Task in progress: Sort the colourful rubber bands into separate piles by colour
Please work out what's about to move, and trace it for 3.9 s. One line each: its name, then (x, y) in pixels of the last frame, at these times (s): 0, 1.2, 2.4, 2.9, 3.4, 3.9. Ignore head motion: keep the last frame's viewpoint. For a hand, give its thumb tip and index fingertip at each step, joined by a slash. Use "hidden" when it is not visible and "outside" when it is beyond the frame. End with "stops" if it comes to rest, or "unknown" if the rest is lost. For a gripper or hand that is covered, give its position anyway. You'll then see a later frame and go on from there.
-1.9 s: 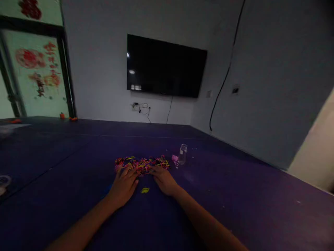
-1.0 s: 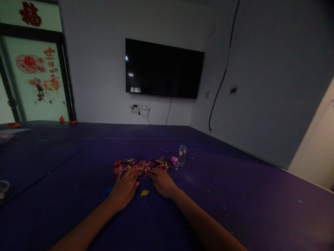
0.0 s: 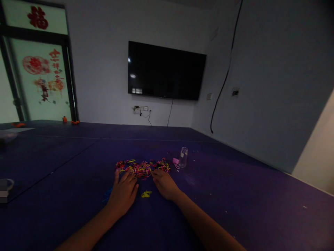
left hand: (137, 184)/(140, 182) (135, 182)/(139, 183) (145, 193)/(144, 201) (145, 195)/(142, 203) (145, 194)/(142, 202) (142, 189)/(141, 196)
right hand: (154, 180)/(149, 175) (150, 182)/(147, 188) (151, 180)/(145, 175) (143, 181)/(138, 182) (150, 173)/(145, 169) (151, 179)/(147, 181)

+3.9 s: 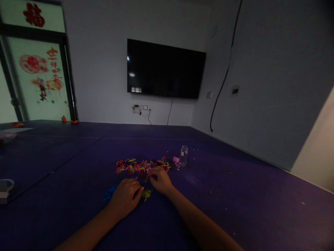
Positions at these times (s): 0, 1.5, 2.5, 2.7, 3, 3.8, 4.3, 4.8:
left hand: (143, 188)/(142, 194) (123, 168)/(131, 174) (124, 169)/(129, 177) (124, 169)/(129, 175) (117, 163)/(124, 171) (121, 162)/(130, 168) stops
right hand: (151, 178)/(147, 180) (146, 190)/(143, 194) (150, 180)/(145, 180) stops

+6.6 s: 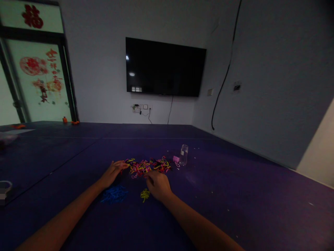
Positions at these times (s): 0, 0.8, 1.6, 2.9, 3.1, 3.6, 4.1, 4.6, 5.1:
yellow rubber band: hidden hidden (129, 167) (131, 168) (138, 175) (144, 187) stops
left hand: (123, 164)/(129, 169) (127, 168)/(132, 173) (124, 166)/(130, 169) (128, 166)/(133, 171) (136, 172)/(141, 181) (142, 179)/(145, 191) (127, 169)/(131, 171) stops
right hand: (148, 179)/(143, 179) (147, 180)/(143, 178) (148, 180)/(143, 179) (151, 176)/(146, 175) (153, 173)/(149, 172) (154, 173)/(149, 172) (152, 174)/(148, 174) stops

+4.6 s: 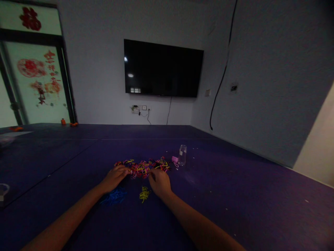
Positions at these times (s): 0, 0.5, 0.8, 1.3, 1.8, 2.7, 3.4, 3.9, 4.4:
yellow rubber band: hidden hidden hidden hidden hidden (127, 168) (145, 188) hidden hidden
left hand: (128, 171)/(132, 174) (127, 169)/(131, 173) (127, 171)/(132, 175) (125, 169)/(129, 173) (125, 171)/(129, 174) (126, 168)/(129, 170) (145, 186)/(145, 196) (121, 167)/(121, 169) (118, 172)/(117, 174)
right hand: (151, 175)/(146, 174) (151, 176)/(146, 175) (151, 176)/(146, 175) (151, 176)/(146, 175) (151, 176)/(146, 176) (150, 176)/(146, 176) (153, 173)/(148, 172) (153, 173)/(148, 173) (147, 180)/(141, 179)

